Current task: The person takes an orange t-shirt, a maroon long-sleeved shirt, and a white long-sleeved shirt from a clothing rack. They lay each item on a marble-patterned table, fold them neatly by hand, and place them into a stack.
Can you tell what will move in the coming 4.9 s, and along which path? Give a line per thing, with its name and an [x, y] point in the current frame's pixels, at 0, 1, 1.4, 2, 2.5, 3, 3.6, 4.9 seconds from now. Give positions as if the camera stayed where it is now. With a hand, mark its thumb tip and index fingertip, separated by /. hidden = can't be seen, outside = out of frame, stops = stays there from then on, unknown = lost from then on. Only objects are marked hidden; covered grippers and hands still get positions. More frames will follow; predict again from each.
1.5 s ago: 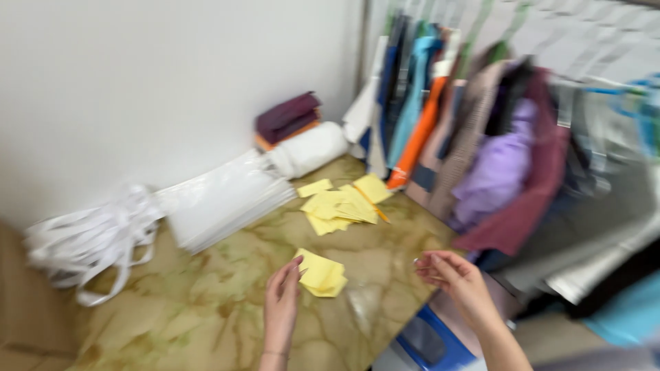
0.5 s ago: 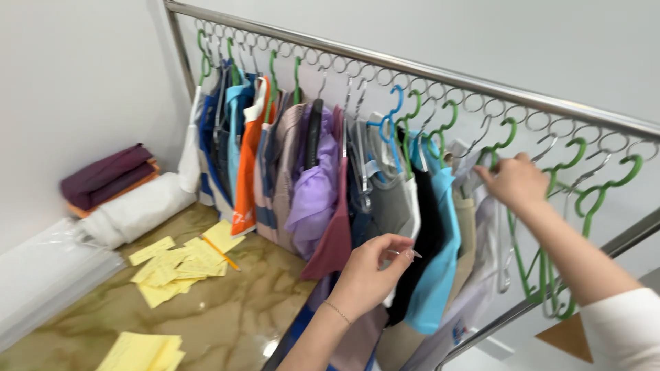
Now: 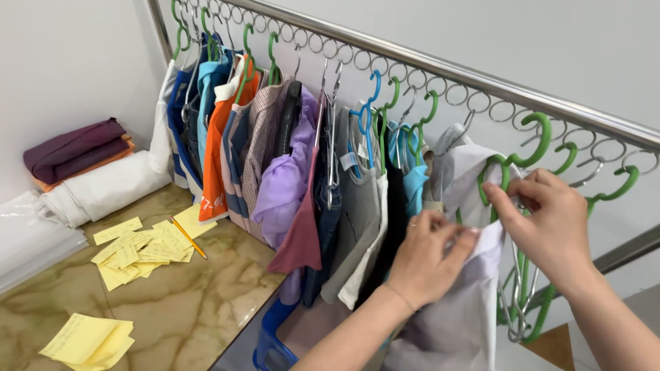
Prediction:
white long-sleeved shirt: [464, 283] outside [377, 364] [335, 362] outside outside outside outside
green plastic hanger: [497, 180] [538, 292] [547, 253] [481, 208] hidden hidden hidden hidden
left hand: [471, 237]/[465, 234] outside [398, 354]/outside [329, 312]/[312, 347] outside outside outside unknown
right hand: [490, 186]/[505, 205] [491, 234]/[503, 258] [523, 185]/[523, 214] [480, 203]/[495, 189] outside outside outside outside

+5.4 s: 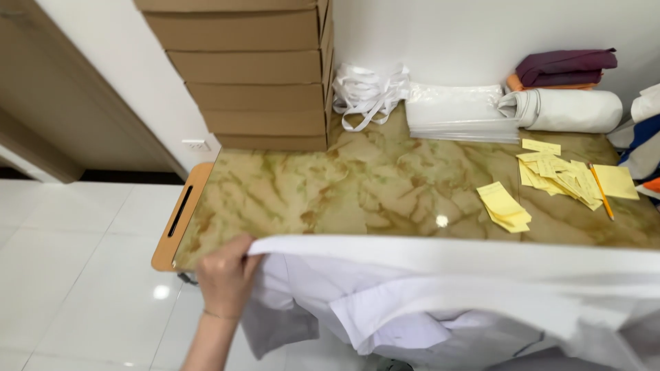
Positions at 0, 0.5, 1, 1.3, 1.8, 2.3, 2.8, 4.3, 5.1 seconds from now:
white long-sleeved shirt: [443, 304] [464, 146] [431, 175] [440, 167] [432, 165] [432, 175] [432, 214] [431, 213] [442, 214]
left hand: [265, 244]/[255, 250] [341, 71]/[319, 89] [335, 137]/[338, 143] [376, 134]/[364, 131] [407, 121]/[402, 134] [406, 145]/[405, 146] [328, 271]/[321, 277] [246, 283]/[236, 285] [402, 236]/[399, 223]

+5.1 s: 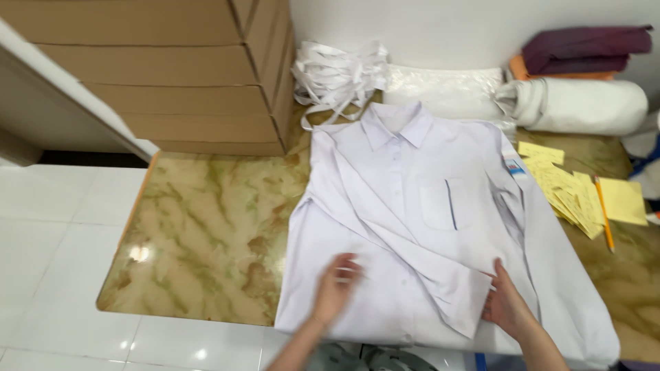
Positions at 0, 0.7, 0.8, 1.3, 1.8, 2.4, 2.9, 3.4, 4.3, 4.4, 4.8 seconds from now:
white long-sleeved shirt: [412, 232] [406, 235] [407, 234] [400, 237] [417, 229] [403, 226] [402, 223] [403, 199] [406, 209] [410, 221] [409, 228]
left hand: [358, 273]/[356, 256] [307, 207]/[303, 216] [313, 213]/[307, 223] [402, 246]/[395, 252] [365, 187]/[401, 206] [342, 263]/[341, 269] [302, 220]/[294, 219] [324, 139]/[322, 143] [316, 158]/[317, 154] [307, 195]/[314, 187] [332, 204]/[323, 215]
right hand: [493, 260]/[469, 273] [520, 324]/[525, 334] [541, 333]/[563, 344] outside [490, 191]/[467, 193] [506, 210]/[498, 212] [517, 173]/[518, 176] [476, 132]/[483, 129] [520, 180]/[514, 175] [524, 202]/[515, 205] [487, 203]/[493, 210]

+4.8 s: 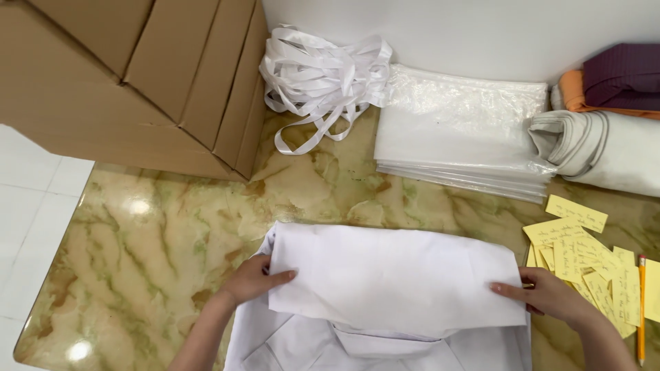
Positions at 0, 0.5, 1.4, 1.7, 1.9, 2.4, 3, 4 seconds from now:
white long-sleeved shirt: [390, 304] [389, 288] [389, 285] [390, 282] [384, 277] [392, 264] [387, 285] [391, 300]
left hand: [293, 271]/[285, 275] [295, 195]/[293, 189] [349, 253]/[329, 243] [359, 201]/[343, 196] [335, 197]/[323, 210] [333, 196]/[324, 178] [301, 210]/[304, 208] [309, 244]/[303, 213]
right hand: [494, 281]/[500, 285] [496, 223]/[492, 215] [436, 270]/[438, 261] [426, 212]/[437, 210] [432, 220]/[445, 220] [440, 207]/[446, 182] [483, 228]/[473, 220] [470, 266]/[481, 233]

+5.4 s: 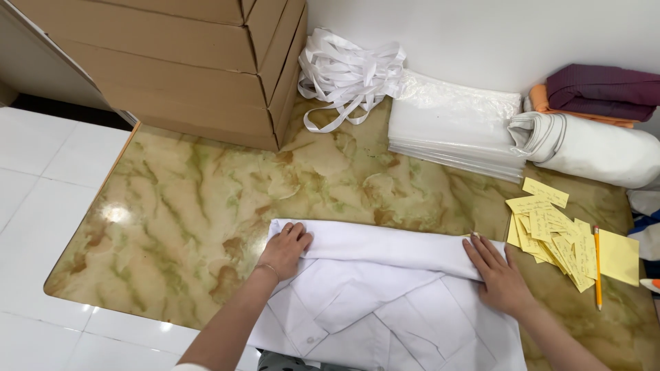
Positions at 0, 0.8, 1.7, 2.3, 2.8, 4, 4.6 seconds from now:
white long-sleeved shirt: [390, 291] [377, 308] [369, 311] [356, 329] [359, 298] [361, 313] [360, 320]
left hand: [301, 252]/[305, 245] [307, 248]/[311, 247] [289, 264]/[293, 249] [274, 311]/[272, 283] [276, 267]/[282, 245] [270, 322]/[286, 313] [353, 336]/[338, 285]
right hand: [481, 283]/[463, 241] [461, 267]/[457, 260] [450, 298]/[450, 279] [442, 338]/[446, 308] [437, 293]/[441, 276] [439, 331]/[432, 322] [372, 327]/[380, 296]

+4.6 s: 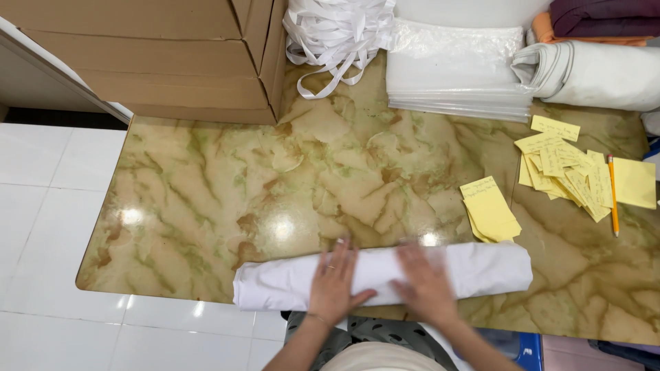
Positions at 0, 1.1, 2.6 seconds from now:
white long-sleeved shirt: [382, 276] [404, 279] [393, 254]
left hand: [377, 292]/[356, 246] [418, 275]/[397, 288] [356, 253]/[322, 222]
right hand: [394, 282]/[398, 251] [375, 273]/[360, 260] [435, 260]/[459, 245]

